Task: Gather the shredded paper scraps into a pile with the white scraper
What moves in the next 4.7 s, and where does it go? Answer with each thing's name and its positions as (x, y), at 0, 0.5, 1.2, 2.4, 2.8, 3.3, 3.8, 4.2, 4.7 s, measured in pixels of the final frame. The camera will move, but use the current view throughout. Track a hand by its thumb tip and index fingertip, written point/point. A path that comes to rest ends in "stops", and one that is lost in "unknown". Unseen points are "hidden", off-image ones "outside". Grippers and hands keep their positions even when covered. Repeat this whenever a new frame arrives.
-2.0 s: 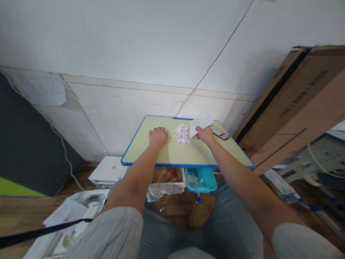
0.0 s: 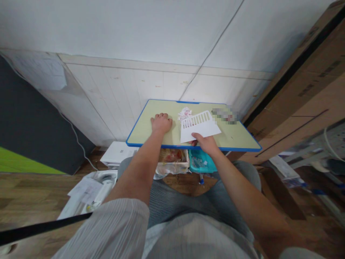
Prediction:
white slotted scraper: (199, 126) (211, 122) (198, 114) (199, 119) (197, 124) (196, 124) (211, 119) (206, 114) (201, 116)
right hand: (190, 134)/(192, 138) (201, 124)/(201, 126) (189, 120)/(191, 122) (191, 127)/(192, 130) (191, 132)/(193, 134) (189, 134)/(192, 135) (202, 123)/(202, 126) (197, 120)/(197, 122) (193, 124)/(195, 125)

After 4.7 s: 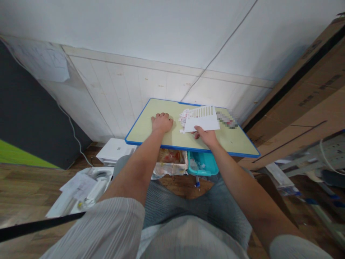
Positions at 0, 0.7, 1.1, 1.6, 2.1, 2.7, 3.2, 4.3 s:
white slotted scraper: (202, 119) (207, 120) (207, 121) (206, 122) (213, 125) (214, 126) (214, 124) (211, 127)
right hand: (194, 126)/(195, 128) (199, 126)/(199, 127) (200, 127)/(200, 127) (201, 129)/(202, 130) (208, 131)/(209, 131) (211, 132)/(213, 131) (207, 130)/(209, 131) (209, 133)/(212, 133)

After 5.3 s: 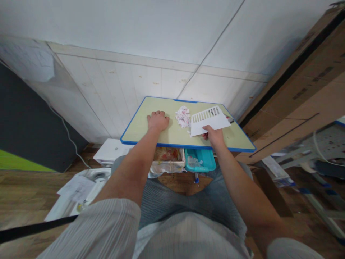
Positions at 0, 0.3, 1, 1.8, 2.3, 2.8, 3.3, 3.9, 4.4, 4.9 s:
white slotted scraper: (209, 121) (209, 122) (206, 125) (208, 122) (207, 123) (207, 123) (210, 114) (201, 115) (204, 116) (206, 116)
right hand: (203, 127)/(205, 127) (204, 128)/(206, 128) (205, 129)/(207, 128) (203, 128)/(205, 129) (202, 129)/(205, 130) (204, 128)/(206, 127) (200, 119)/(203, 119) (193, 120)/(195, 121) (197, 121)/(199, 123) (198, 123)/(199, 127)

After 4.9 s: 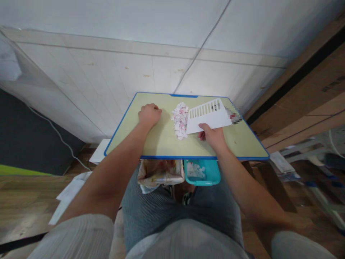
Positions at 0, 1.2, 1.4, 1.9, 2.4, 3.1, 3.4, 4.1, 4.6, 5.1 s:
white slotted scraper: (208, 117) (221, 122) (220, 122) (222, 121) (224, 123) (221, 130) (222, 133) (221, 132) (224, 129) (221, 133)
left hand: (158, 111)/(158, 111) (161, 105)/(163, 103) (161, 105)/(163, 104) (163, 105)/(164, 105) (164, 105)/(166, 104) (166, 103)/(165, 104) (164, 105)/(165, 104) (165, 105)/(166, 104) (166, 108)/(166, 106) (167, 110)/(167, 108)
right hand: (199, 125)/(200, 130) (210, 130)/(211, 135) (210, 130)/(213, 140) (211, 129)/(213, 138) (214, 132)/(218, 139) (212, 140)/(217, 145) (215, 141)/(220, 144) (214, 140)/(220, 144) (215, 139)/(220, 143) (213, 143)/(219, 146)

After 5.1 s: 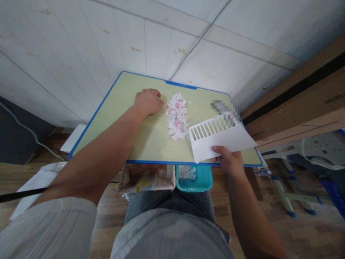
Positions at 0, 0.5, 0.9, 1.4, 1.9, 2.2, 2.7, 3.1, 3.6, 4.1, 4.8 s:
white slotted scraper: (220, 137) (224, 132) (220, 125) (220, 125) (218, 125) (217, 127) (211, 133) (211, 133) (211, 134) (220, 125) (218, 126)
right hand: (210, 147)/(215, 151) (212, 139)/(215, 144) (206, 132)/(207, 139) (206, 132)/(208, 138) (205, 134)/(207, 142) (205, 136)/(209, 146) (204, 144)/(208, 146) (203, 143)/(207, 144) (203, 145)/(207, 146) (205, 131)/(206, 137) (204, 135)/(207, 141)

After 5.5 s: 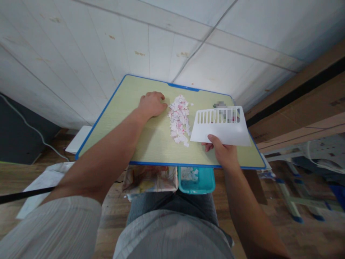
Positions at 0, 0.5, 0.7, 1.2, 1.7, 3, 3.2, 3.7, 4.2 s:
white slotted scraper: (220, 127) (221, 134) (213, 138) (204, 139) (224, 133) (215, 136) (213, 137) (205, 142) (206, 129)
right hand: (206, 135)/(208, 142) (209, 143)/(210, 153) (199, 147)/(200, 160) (191, 149)/(193, 159) (207, 138)/(206, 145) (200, 145)/(201, 155) (199, 146)/(201, 155) (191, 153)/(193, 164) (192, 139)/(193, 150)

